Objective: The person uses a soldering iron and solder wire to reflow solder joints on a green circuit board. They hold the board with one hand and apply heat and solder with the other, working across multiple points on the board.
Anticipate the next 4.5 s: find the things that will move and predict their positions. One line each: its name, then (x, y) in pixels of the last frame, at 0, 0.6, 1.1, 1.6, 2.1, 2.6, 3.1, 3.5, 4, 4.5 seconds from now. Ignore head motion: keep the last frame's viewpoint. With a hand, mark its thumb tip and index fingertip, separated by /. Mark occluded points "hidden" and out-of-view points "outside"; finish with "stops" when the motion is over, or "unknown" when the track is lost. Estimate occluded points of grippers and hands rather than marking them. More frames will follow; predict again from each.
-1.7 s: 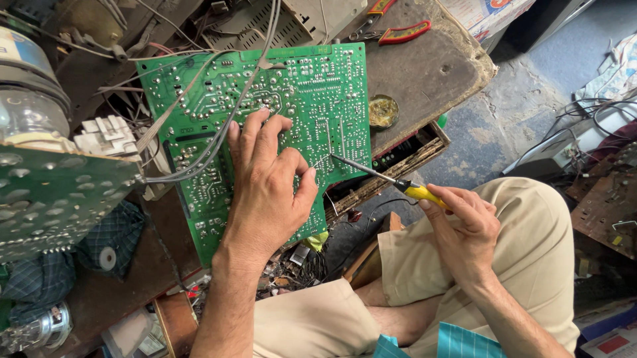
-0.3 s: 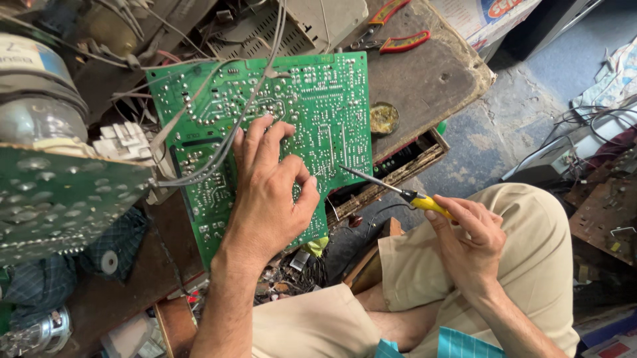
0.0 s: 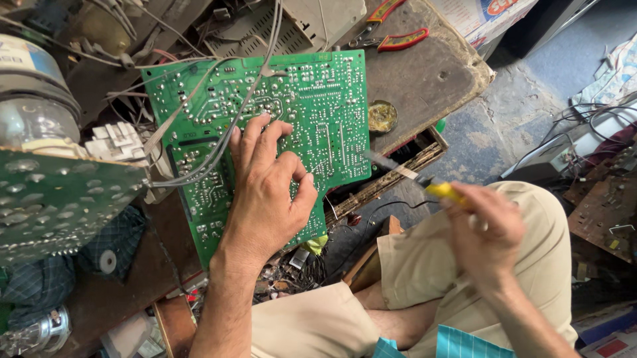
yellow-handled soldering iron: (430, 185) (466, 137) (412, 206) (407, 206) (405, 206) (403, 204) (411, 203) (405, 205) stops
right hand: (445, 201)/(452, 187) (486, 158)/(497, 143) (430, 224)/(436, 209) (424, 223)/(430, 206) (421, 223)/(428, 207) (421, 224)/(425, 207) (427, 220)/(433, 204) (422, 223)/(428, 206) stops

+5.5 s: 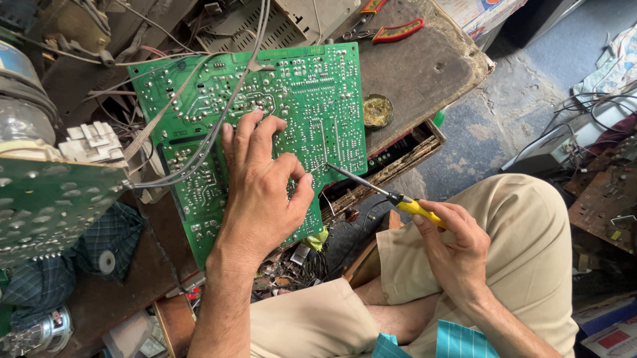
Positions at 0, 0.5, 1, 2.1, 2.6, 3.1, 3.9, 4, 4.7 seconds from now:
yellow-handled soldering iron: (399, 201) (404, 199) (401, 202) (429, 171) (403, 195) (399, 199) (399, 203) (396, 203) (393, 206)
right hand: (417, 219)/(421, 202) (420, 218)/(426, 200) (419, 219)/(425, 202) (450, 193)/(456, 170) (423, 212)/(429, 194) (418, 218)/(422, 199) (415, 224)/(422, 206) (413, 224)/(419, 207) (409, 227)/(415, 208)

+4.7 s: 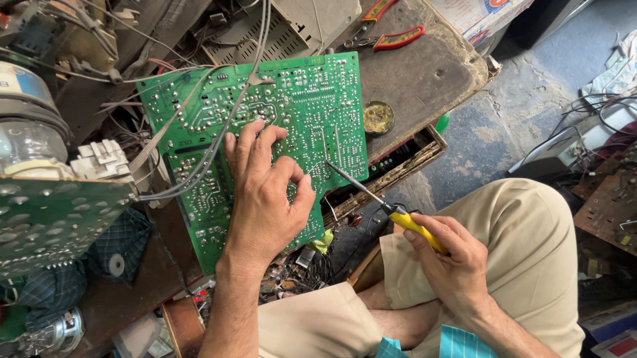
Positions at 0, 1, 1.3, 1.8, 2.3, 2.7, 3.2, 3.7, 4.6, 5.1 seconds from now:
yellow-handled soldering iron: (393, 213) (415, 206) (437, 176) (421, 154) (412, 159) (409, 161) (408, 161) (421, 158) (446, 144) (433, 167)
short piece of solder wire: (317, 168) (313, 162) (315, 148) (320, 140) (320, 140) (318, 142) (319, 141) (317, 139) (311, 147) (312, 143)
left hand: (306, 179)/(295, 184) (304, 175)/(295, 175) (307, 164)/(298, 166) (312, 154)/(305, 157) (312, 155)/(304, 158) (311, 156)/(303, 159) (313, 155)/(303, 157) (310, 156)/(301, 157) (304, 158)/(293, 160) (304, 157)/(295, 160)
right hand: (410, 234)/(415, 216) (430, 228)/(437, 210) (452, 203)/(463, 181) (441, 168)/(450, 151) (431, 175)/(438, 157) (428, 175)/(436, 159) (427, 176)/(435, 160) (441, 174)/(450, 157) (469, 169)/(477, 147) (452, 196)/(459, 174)

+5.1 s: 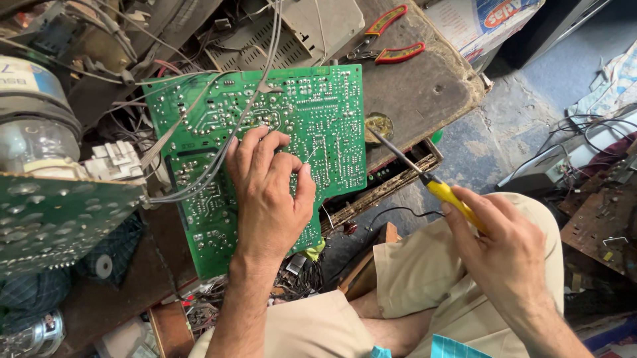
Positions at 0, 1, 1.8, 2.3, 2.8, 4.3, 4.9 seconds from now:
yellow-handled soldering iron: (430, 182) (394, 197) (409, 194) (495, 159) (420, 249) hidden hidden
short piece of solder wire: (314, 154) (312, 152) (316, 152) (314, 163) (278, 208) hidden hidden
wooden drawer: (383, 186) (383, 186) (383, 186) (383, 186) (383, 186) (383, 186) (370, 242)
left hand: (306, 168)/(296, 171) (304, 167)/(296, 168) (308, 166)/(301, 167) (304, 177)/(295, 177) (271, 222)/(261, 222) (254, 321)/(243, 317) (314, 327)/(311, 308)
right hand: (447, 211)/(454, 190) (414, 219)/(417, 197) (431, 219)/(437, 194) (499, 198)/(506, 173) (406, 278)/(412, 249) (366, 243)/(350, 221) (422, 296)/(398, 267)

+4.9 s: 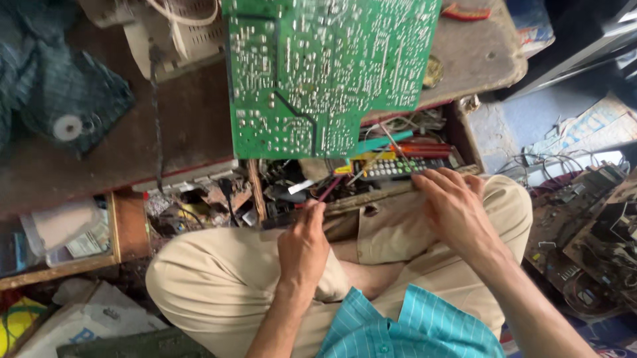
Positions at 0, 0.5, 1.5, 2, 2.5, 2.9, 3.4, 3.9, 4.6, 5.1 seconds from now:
wooden drawer: (366, 179) (364, 176) (369, 151) stops
thin metal pick tool: hidden hidden (452, 139) (440, 50) (467, 57) (440, 74) (436, 63) (428, 86) (425, 95) (421, 96)
left hand: (315, 222)/(319, 203) (341, 223)/(331, 218) (256, 173)/(242, 154) (360, 60)/(357, 16) (387, 43)/outside (390, 45)/(402, 4) (385, 41)/outside (387, 40)/outside (386, 41)/(396, 1) (384, 43)/(393, 4)
right hand: (428, 208)/(417, 177) (370, 180)/(360, 171) (468, 129)/(462, 126) (442, 46)/(436, 44) (462, 56)/(458, 50) (443, 73)/(443, 66) (430, 61)/(429, 52) (417, 85)/(415, 77) (417, 95)/(417, 87) (414, 94)/(413, 89)

